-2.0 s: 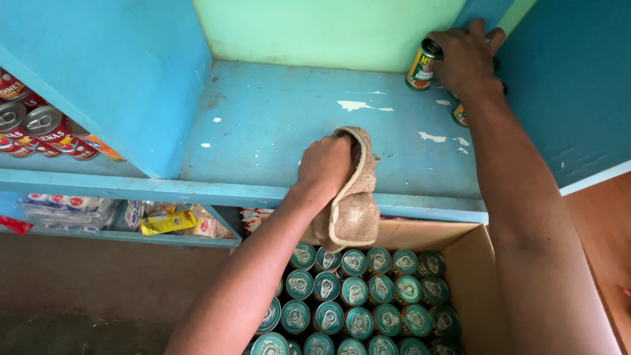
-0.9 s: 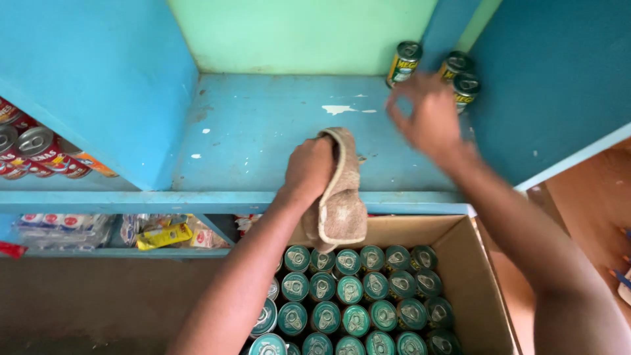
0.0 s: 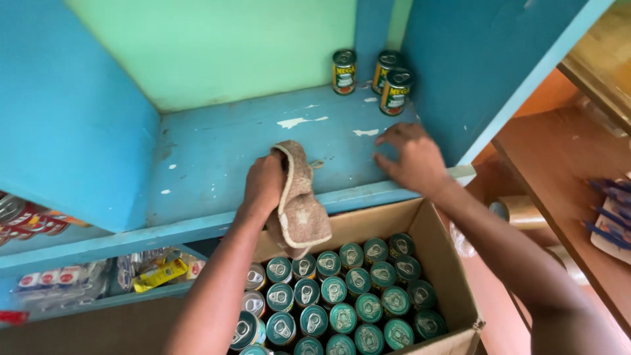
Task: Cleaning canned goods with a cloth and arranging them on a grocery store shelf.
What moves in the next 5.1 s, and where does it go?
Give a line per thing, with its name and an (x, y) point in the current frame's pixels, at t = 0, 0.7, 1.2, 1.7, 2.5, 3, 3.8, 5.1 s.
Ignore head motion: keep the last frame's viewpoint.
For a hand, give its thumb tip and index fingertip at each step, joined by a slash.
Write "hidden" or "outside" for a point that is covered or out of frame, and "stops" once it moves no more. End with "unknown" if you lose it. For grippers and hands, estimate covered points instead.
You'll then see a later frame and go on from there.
green Mega sardine can: (386, 70) (386, 70) (383, 83) (382, 84) (382, 75) stops
green Mega sardine can: (395, 92) (395, 92) (395, 92) (395, 92) (396, 98) (397, 99) (400, 100) (390, 107)
right hand: (378, 154)/(381, 144) (420, 73)/(419, 62) (378, 63)/(403, 56) (387, 69)/(402, 59) (388, 78)/(412, 65) (398, 90)/(414, 67) (400, 90)/(416, 61) (355, 74)/(350, 60)

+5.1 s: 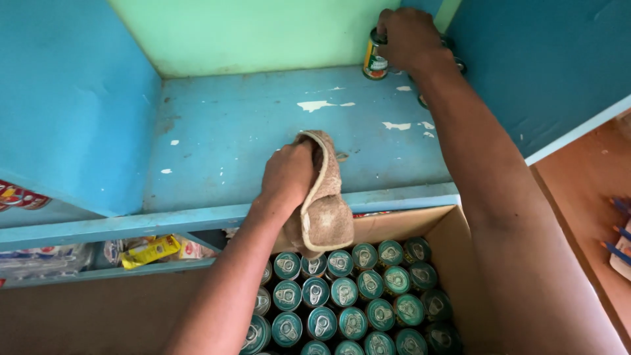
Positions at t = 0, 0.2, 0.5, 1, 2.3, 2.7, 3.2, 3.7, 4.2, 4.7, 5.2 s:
brown cloth: (322, 194) (321, 195) (320, 193) (321, 192) (321, 193) (322, 192) (321, 191) (293, 163) (277, 155) (273, 146) (346, 177)
green Mega sardine can: (376, 55) (376, 56) (382, 66) (394, 66) (397, 68) (396, 68) (401, 69) stops
green Mega sardine can: (255, 333) (255, 333) (255, 333) (255, 333) (255, 333) (255, 333) (255, 333) (255, 333) (256, 313) (334, 250) (391, 158)
left hand: (307, 158)/(306, 157) (308, 156)/(306, 157) (307, 159)/(306, 158) (306, 155)/(305, 156) (307, 157)/(307, 156) (309, 156)/(308, 156) (306, 154)/(306, 152) (291, 124)/(278, 129) (273, 134)/(264, 136) (288, 120)/(285, 111) (372, 169)/(354, 158)
right hand: (389, 51)/(385, 34) (381, 55)/(384, 37) (388, 64)/(387, 39) (401, 69)/(399, 34) (409, 70)/(396, 44) (409, 70)/(394, 44) (396, 55)/(394, 27) (371, 324)/(360, 296) (272, 335)/(241, 295) (328, 282)/(317, 229) (366, 176)/(387, 130)

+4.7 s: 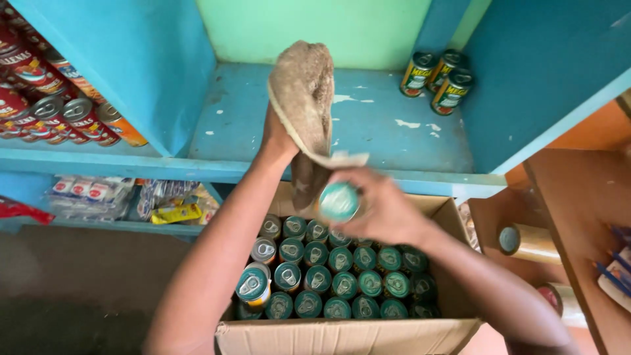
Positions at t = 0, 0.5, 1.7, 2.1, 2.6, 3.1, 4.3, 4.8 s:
brown cloth: (306, 108) (359, 136) (386, 168) (375, 170) (379, 174) (360, 173) (342, 154) (340, 167)
green Mega sardine can: (340, 201) (400, 133) (415, 124) (404, 129) (404, 126) (404, 123) (392, 124) (368, 164)
left hand: (321, 87)/(319, 84) (381, 130)/(368, 123) (394, 162)/(380, 160) (370, 158)/(360, 146) (376, 160)/(363, 153) (358, 144)/(356, 129) (322, 118)/(333, 108) (344, 124)/(352, 127)
right hand: (331, 228)/(329, 184) (376, 150)/(398, 111) (392, 133)/(406, 105) (380, 139)/(392, 112) (376, 147)/(386, 122) (382, 141)/(412, 107) (374, 148)/(400, 102) (351, 180)/(376, 140)

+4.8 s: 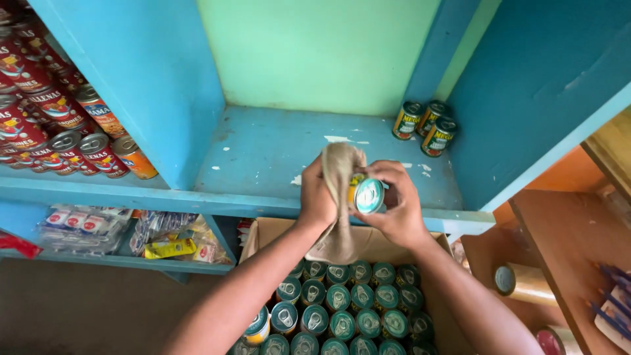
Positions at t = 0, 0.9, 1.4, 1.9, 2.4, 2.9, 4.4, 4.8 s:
brown cloth: (338, 197) (329, 216) (345, 196) (325, 192) (357, 175) (351, 219) (345, 200) (344, 197)
green Mega sardine can: (366, 194) (355, 185) (369, 189) (382, 173) (389, 170) (392, 168) (373, 176) (367, 177)
left hand: (343, 158)/(350, 161) (339, 155)/(347, 156) (342, 161)/(352, 167) (323, 150)/(332, 141) (355, 179)/(366, 167) (362, 191)/(376, 189) (344, 167)/(343, 172) (344, 157)/(337, 170)
right hand: (349, 210)/(372, 173) (366, 192)/(346, 185) (365, 201)/(367, 164) (367, 179)/(388, 156) (376, 171)/(383, 153) (378, 179)/(385, 156) (373, 196)/(370, 162) (353, 193)/(376, 161)

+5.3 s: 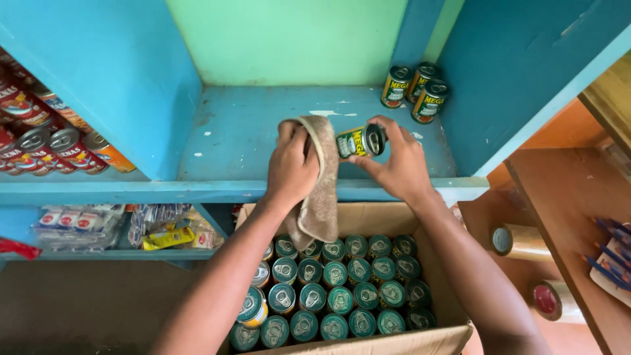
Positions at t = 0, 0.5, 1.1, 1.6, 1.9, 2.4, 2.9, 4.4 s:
green Mega sardine can: (360, 142) (391, 130) (382, 124) (396, 105) (402, 104) stops
left hand: (317, 141)/(313, 135) (323, 143)/(320, 136) (330, 154)/(326, 149) (330, 159)/(325, 152) (329, 161)/(324, 153) (329, 161)/(325, 154) (328, 162)/(324, 153) (329, 164)/(326, 147)
right hand: (352, 161)/(371, 121) (398, 145)/(394, 111) (370, 139)/(389, 127) (389, 120)/(403, 114) (393, 121)/(405, 117) stops

